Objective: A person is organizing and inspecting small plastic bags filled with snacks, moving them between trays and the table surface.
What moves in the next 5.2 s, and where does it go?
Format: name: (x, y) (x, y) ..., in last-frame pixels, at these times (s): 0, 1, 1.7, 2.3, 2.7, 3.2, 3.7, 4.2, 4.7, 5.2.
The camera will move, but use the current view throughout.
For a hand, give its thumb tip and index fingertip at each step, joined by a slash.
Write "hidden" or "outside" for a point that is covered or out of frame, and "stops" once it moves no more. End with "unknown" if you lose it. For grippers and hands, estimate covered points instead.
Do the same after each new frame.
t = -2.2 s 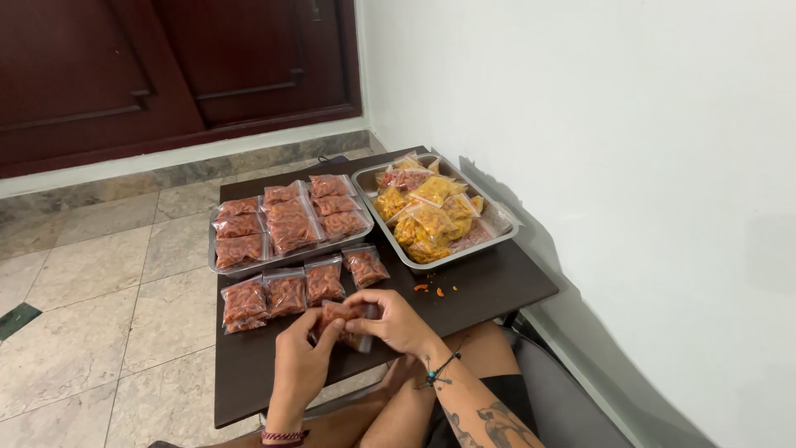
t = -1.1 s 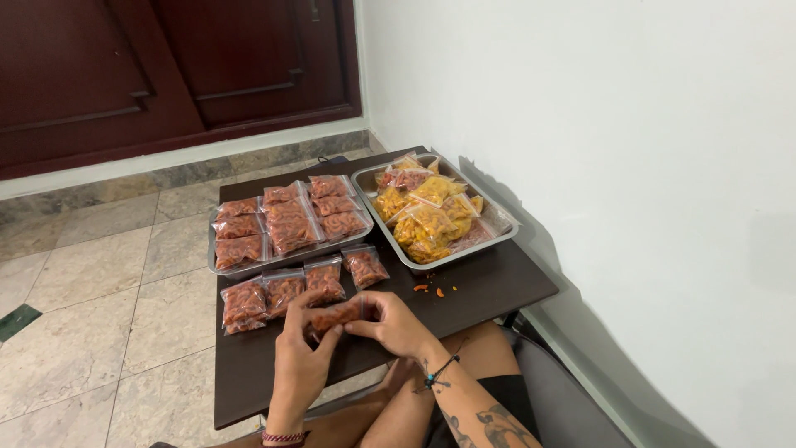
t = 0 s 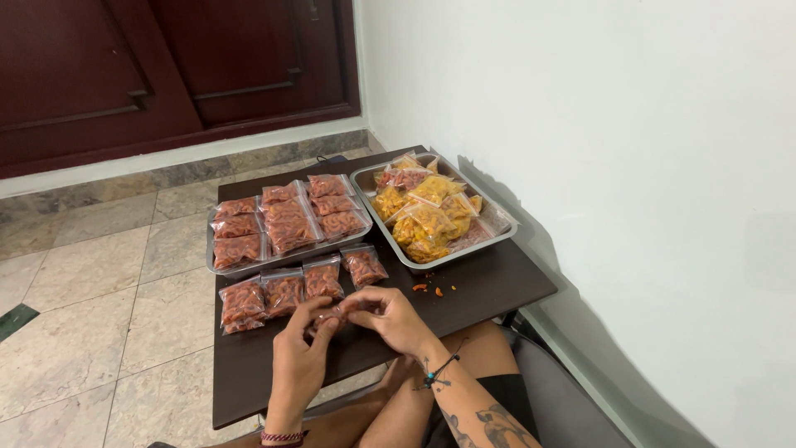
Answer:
small zip bag of red-orange snacks: (331, 317) (337, 309) (216, 304) (230, 299) (242, 305) stops
small zip bag of red-orange snacks: (405, 178) (405, 178) (405, 178) (405, 178) (405, 178) (405, 178) (399, 172) (393, 163) (323, 303) (319, 317)
left hand: (332, 319)/(331, 300) (332, 321)/(327, 302) (287, 292)/(281, 281) (229, 308)/(205, 285) (268, 311)/(229, 309) (298, 317)/(278, 294) (305, 333)/(292, 318) (306, 331)/(294, 314) (310, 313)/(310, 307) (320, 326)/(318, 315)
right hand: (344, 313)/(337, 311) (349, 312)/(346, 276) (351, 301)/(349, 271) (348, 302)/(345, 276) (347, 303)/(343, 278) (349, 294)/(342, 279) (398, 183)/(400, 178) (396, 160)/(390, 157) (329, 306)/(327, 303) (324, 325)/(324, 319)

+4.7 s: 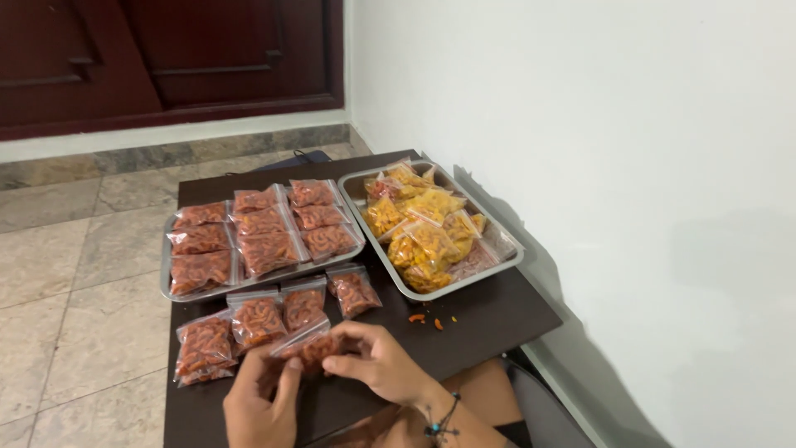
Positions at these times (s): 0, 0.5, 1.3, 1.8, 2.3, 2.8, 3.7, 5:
small zip bag of red-orange snacks: (308, 347) (304, 365) (308, 377) (310, 378) (325, 368) (317, 377) (315, 375) (321, 370)
left hand: (292, 359)/(292, 349) (306, 377)/(303, 363) (319, 381)/(303, 344) (314, 376)/(316, 367) (310, 380)/(316, 368) (310, 380)/(310, 372) (314, 384)/(314, 369) (328, 384)/(314, 353)
right hand: (320, 360)/(318, 353) (314, 383)/(313, 373) (327, 380)/(327, 373) (327, 383)/(329, 369) (327, 390)/(323, 361) (326, 394)/(322, 361) (324, 391)/(325, 365) (337, 367)/(328, 361)

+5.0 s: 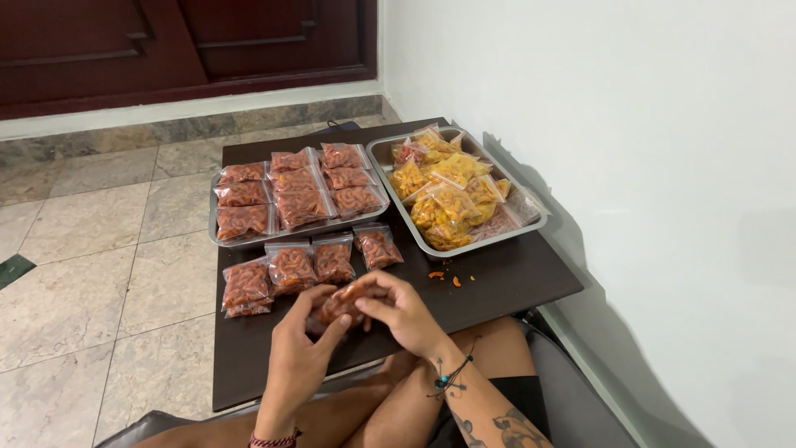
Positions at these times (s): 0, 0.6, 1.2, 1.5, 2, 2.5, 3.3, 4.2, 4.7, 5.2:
small zip bag of red-orange snacks: (342, 305) (337, 306) (353, 306) (341, 305) (352, 303) (346, 305) (350, 336) (353, 320) (342, 299) (340, 249)
left hand: (347, 317)/(336, 290) (335, 312)/(336, 303) (338, 314)/(346, 307) (335, 307)/(331, 291) (336, 309)/(332, 303) (328, 306)/(334, 303) (331, 308)/(336, 316) (346, 314)/(340, 301) (345, 319)/(318, 273) (337, 256)/(337, 267)
right hand: (355, 302)/(348, 296) (346, 309)/(349, 316) (351, 307)/(355, 300) (353, 308)/(352, 302) (352, 314)/(347, 293) (355, 307)/(354, 293) (354, 304)/(355, 312) (362, 293)/(362, 302) (353, 313)/(352, 276) (372, 278)/(370, 259)

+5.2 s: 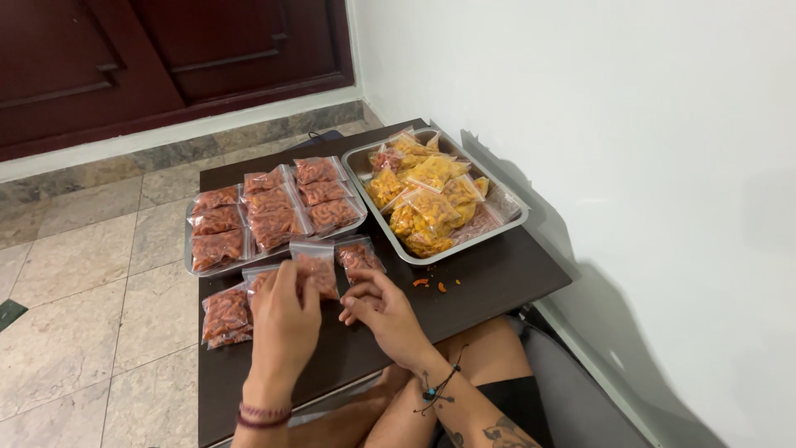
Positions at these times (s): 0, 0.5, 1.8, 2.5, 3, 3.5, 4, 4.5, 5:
small zip bag of red-orange snacks: (384, 159) (384, 159) (344, 168) (326, 317) (317, 323) (317, 334) (312, 317) (318, 324) (318, 356)
left hand: (307, 278)/(309, 289) (336, 284)/(309, 273) (335, 329)/(326, 308) (322, 331)/(329, 312) (315, 328)/(321, 334) (317, 326)/(321, 342) (317, 334)/(313, 304) (315, 327)/(316, 337) (308, 326)/(309, 339)
right hand: (345, 297)/(344, 276) (344, 299)/(342, 285) (344, 191)/(338, 164) (325, 335)/(322, 307) (320, 331)/(325, 322) (317, 333)/(323, 330) (321, 333)/(320, 319) (334, 307)/(336, 327) (323, 332)/(333, 351)

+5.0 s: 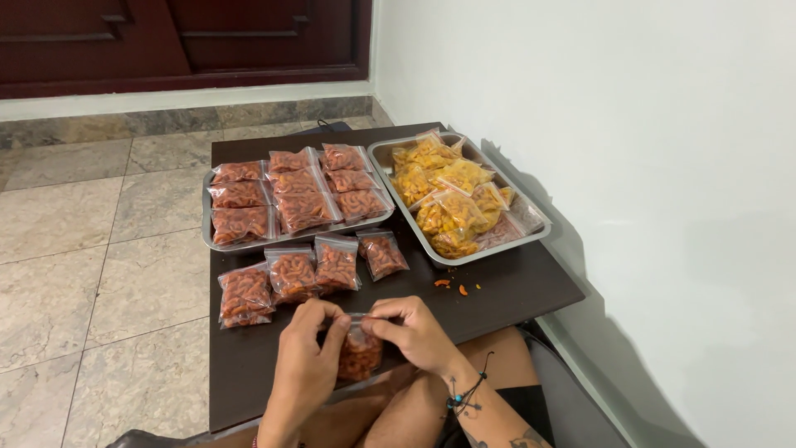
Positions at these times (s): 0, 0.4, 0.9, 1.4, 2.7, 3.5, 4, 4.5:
small zip bag of red-orange snacks: (358, 347) (360, 343) (354, 325) (360, 329) (354, 335) (351, 319) stops
left hand: (344, 315)/(343, 329) (350, 316)/(351, 329) (347, 323)/(339, 286) (346, 320)/(352, 297) (351, 321)/(338, 287) (356, 337)/(344, 287) (355, 332)/(344, 291) (362, 332)/(341, 288)
right hand: (361, 323)/(369, 343) (360, 318)/(357, 334) (358, 323)/(359, 315) (358, 326)/(363, 332) (359, 326)/(365, 319) (364, 318)/(365, 301) (362, 328)/(363, 312) (364, 327)/(371, 319)

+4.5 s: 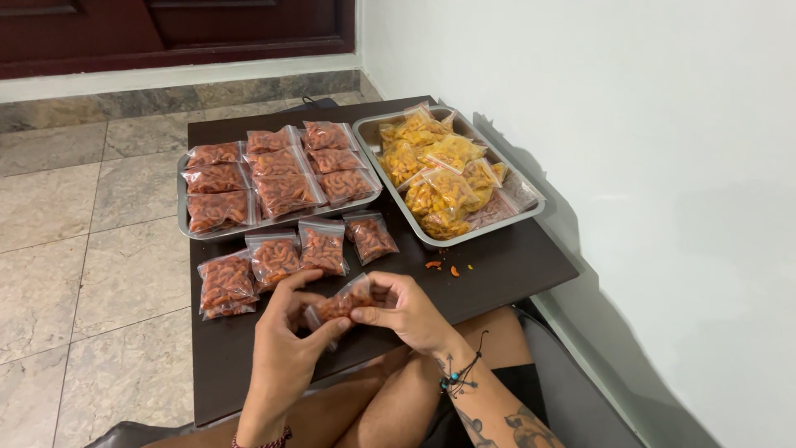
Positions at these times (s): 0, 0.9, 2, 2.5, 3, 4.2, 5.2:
small zip bag of red-orange snacks: (340, 306) (341, 307) (348, 310) (340, 301) (337, 302) (340, 316) (354, 317)
left hand: (348, 319)/(325, 274) (337, 314)/(329, 270) (334, 306)/(336, 286) (340, 312)/(330, 273) (339, 309)/(341, 307) (338, 310)/(341, 299) (336, 314)/(328, 305)
right hand: (350, 314)/(357, 306) (350, 307)/(343, 273) (348, 317)/(344, 304) (350, 310)/(343, 290) (345, 315)/(344, 318) (349, 311)/(360, 320) (364, 287)/(358, 305)

